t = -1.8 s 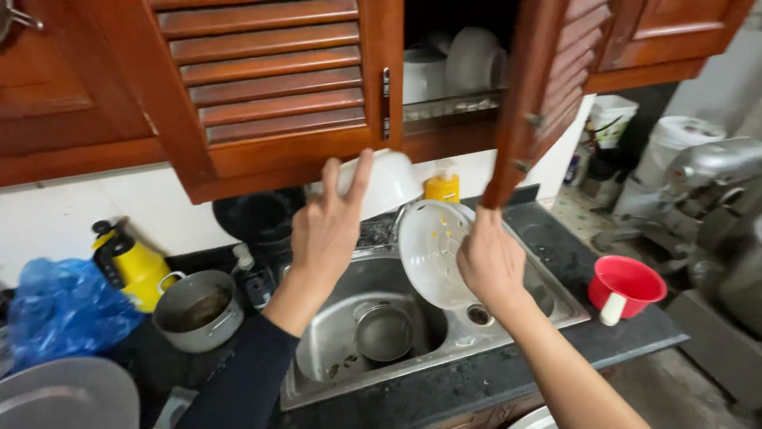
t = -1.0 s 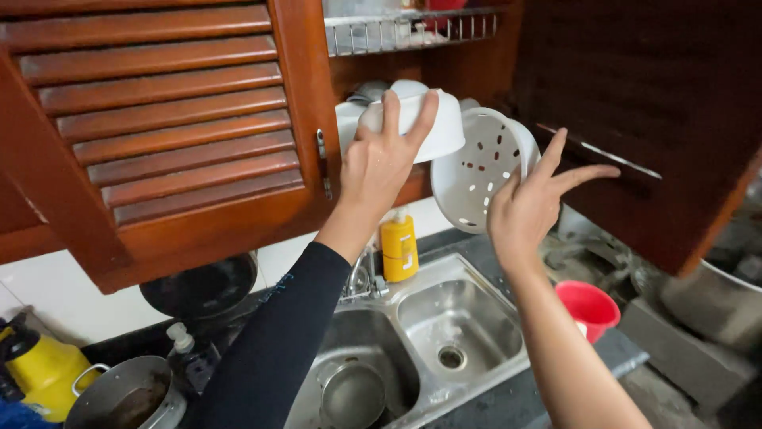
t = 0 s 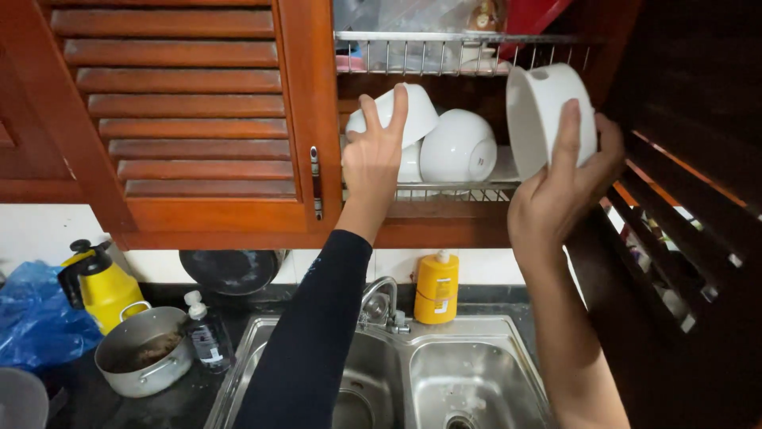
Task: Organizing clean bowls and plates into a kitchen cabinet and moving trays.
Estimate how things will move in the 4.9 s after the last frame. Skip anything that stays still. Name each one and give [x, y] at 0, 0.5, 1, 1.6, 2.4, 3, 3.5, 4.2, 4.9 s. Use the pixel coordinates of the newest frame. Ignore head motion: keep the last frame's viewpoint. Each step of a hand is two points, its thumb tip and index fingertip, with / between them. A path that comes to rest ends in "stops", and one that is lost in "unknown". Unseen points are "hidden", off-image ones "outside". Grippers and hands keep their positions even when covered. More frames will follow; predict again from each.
white ceramic bowl: [394, 117] [385, 123] [373, 112] [376, 103] [372, 105] [352, 124] stops
white perforated steamer basket: [549, 122] [474, 135] [452, 128] [442, 121] [445, 127] [441, 129] [423, 132] [452, 122] [458, 114]
left hand: [379, 133]/[396, 84] [378, 157]/[388, 98] [385, 152]/[381, 88] [384, 135]/[372, 80] [390, 131]/[363, 87] [441, 159]/[440, 130] [396, 178]/[394, 140] [445, 131]/[462, 98] [463, 169]/[467, 141]
right hand: [556, 168]/[572, 107] [456, 190]/[449, 148] [439, 166]/[445, 112] [421, 156]/[456, 117] [436, 170]/[467, 124] [450, 168]/[485, 138] [436, 204]/[440, 177] [464, 189]/[476, 164] [453, 211]/[461, 187]

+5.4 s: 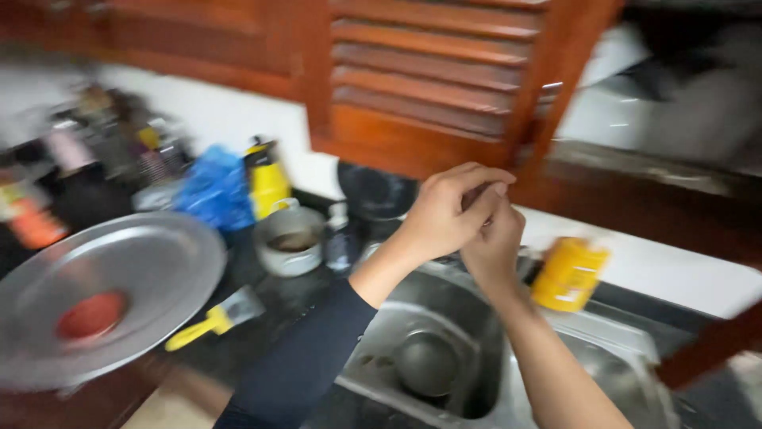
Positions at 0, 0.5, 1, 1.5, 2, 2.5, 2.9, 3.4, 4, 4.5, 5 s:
louvered wooden cabinet door: [429, 72] [429, 72] [429, 72] [429, 72] [429, 72] [438, 58] [428, 41] [412, 40] outside outside outside
stack of small red plates: [92, 316] [92, 316] [92, 314] [135, 239] [302, 220] [479, 281] [581, 277] [587, 274] [513, 116] outside outside
left hand: [498, 189]/[507, 176] [139, 281]/[128, 270] [99, 329]/[41, 300] [117, 244]/[121, 231] [274, 233]/[277, 194] [546, 138]/[543, 90] [575, 112]/[548, 55] [539, 189]/[496, 85] [17, 224]/outside outside outside
right hand: [466, 196]/[473, 197] [246, 235]/[243, 231] [170, 253]/[171, 250] [165, 243]/[168, 210] [324, 238]/[326, 228] [499, 283]/[511, 260] [623, 282]/[637, 259] [616, 275]/[634, 255] [581, 101]/[608, 76] outside [576, 55]/[585, 1]

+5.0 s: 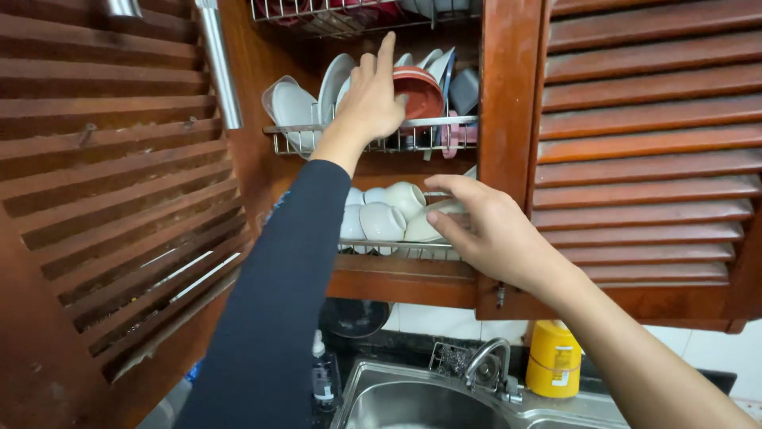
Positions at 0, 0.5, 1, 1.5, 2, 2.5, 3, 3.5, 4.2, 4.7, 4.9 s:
louvered wooden cabinet door: [119, 203] [119, 203] [119, 203] [119, 203] [119, 203] [325, 231] [377, 258] stops
stack of small red plates: [413, 95] [445, 66] [466, 101] [435, 123] hidden hidden hidden hidden hidden hidden hidden
left hand: [400, 102]/[388, 32] [418, 57]/[422, 20] [449, 95]/[465, 58] [382, 179]/[378, 122] outside outside/[292, 349] [363, 403]/[357, 351] outside outside outside outside
right hand: [429, 217]/[426, 181] [435, 216]/[435, 185] [434, 225]/[438, 177] [399, 226]/[401, 195] [196, 388]/[226, 330] [373, 416]/[355, 401] [393, 375]/[381, 367] [218, 405]/[218, 407] outside outside outside

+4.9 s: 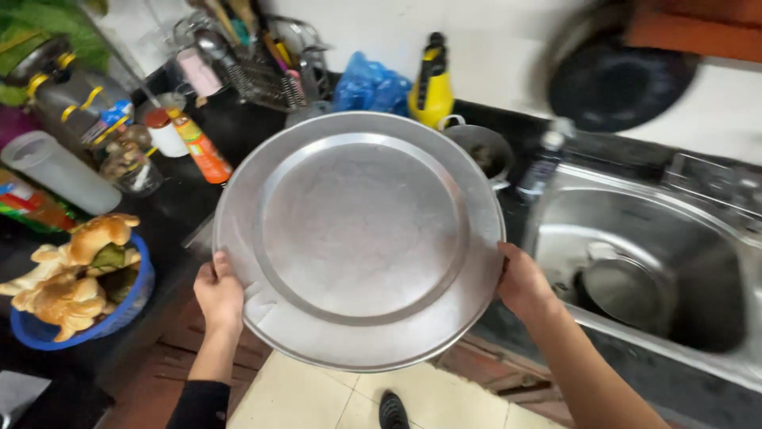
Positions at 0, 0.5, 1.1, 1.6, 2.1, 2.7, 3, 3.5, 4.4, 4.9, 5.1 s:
large round metal tray: [358, 238] [667, 335] outside outside outside outside outside outside hidden hidden hidden
left hand: [220, 253]/[232, 265] [472, 259]/[472, 271] outside outside outside/[761, 226] outside outside outside unknown
right hand: [501, 244]/[482, 246] outside outside outside outside outside outside outside unknown

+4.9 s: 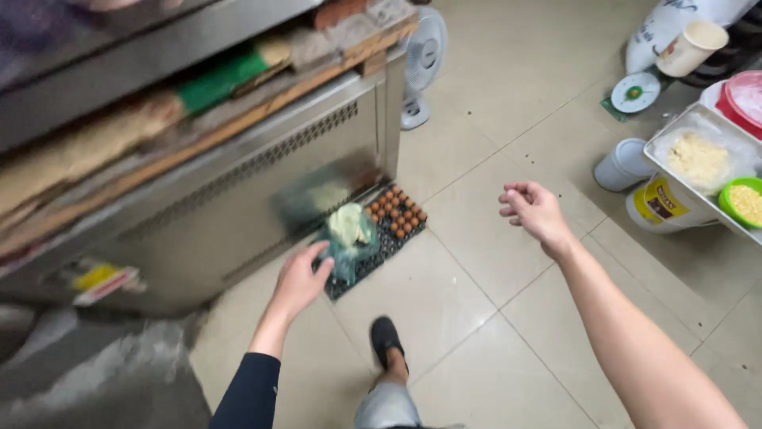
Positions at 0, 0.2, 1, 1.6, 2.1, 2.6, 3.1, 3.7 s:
brown egg: hidden hidden [396, 222] [399, 221] [453, 146] [628, 122] outside outside
left hand: [331, 260]/[325, 241] [352, 210]/[350, 197] [399, 228]/[394, 225] [404, 222]/[402, 216] [450, 138]/[459, 133] [643, 118]/[650, 117] outside outside
right hand: [510, 188]/[507, 184] [497, 154]/[495, 153] [448, 203]/[447, 203] [448, 204]/[446, 204] [519, 145]/[512, 149] outside outside unknown

